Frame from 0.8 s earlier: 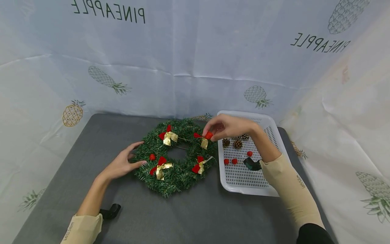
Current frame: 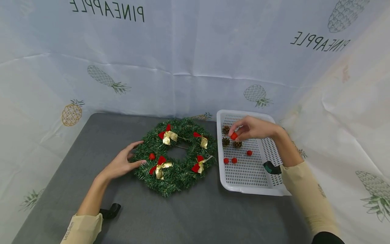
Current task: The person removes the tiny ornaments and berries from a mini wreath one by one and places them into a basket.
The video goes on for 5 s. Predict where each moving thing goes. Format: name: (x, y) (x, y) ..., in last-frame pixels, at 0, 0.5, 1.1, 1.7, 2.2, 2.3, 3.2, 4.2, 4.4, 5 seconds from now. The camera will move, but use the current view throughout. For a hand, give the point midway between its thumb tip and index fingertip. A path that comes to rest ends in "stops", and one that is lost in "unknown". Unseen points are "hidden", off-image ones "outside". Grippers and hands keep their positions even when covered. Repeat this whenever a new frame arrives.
small red berry ornament: (234, 136) (243, 145) (244, 150) (242, 158) (241, 160) stops
right hand: (235, 140) (244, 149) (245, 154) (244, 161) (244, 161) (243, 161) (240, 153) (228, 141) (225, 139) (206, 136)

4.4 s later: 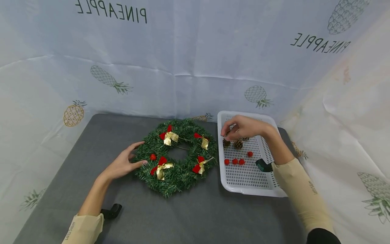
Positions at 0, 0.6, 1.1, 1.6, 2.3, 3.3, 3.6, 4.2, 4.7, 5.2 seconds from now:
small red berry ornament: (153, 157) (153, 157) (153, 157) (153, 157) (153, 157) (153, 157) (154, 158) (154, 159) (153, 156) (157, 148)
right hand: (225, 139) (207, 136) (191, 134) (174, 139) (153, 148) (150, 158) (150, 160) (151, 162) (149, 159) (154, 151)

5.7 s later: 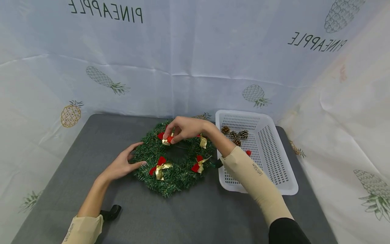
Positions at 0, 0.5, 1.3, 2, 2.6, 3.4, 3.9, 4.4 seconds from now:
small red berry ornament: (170, 139) (179, 137) (201, 137) (219, 135) (233, 139) (245, 151) (247, 155) (248, 158)
right hand: (166, 142) (176, 140) (198, 139) (218, 138) (234, 142) (246, 153) (249, 156) (250, 160)

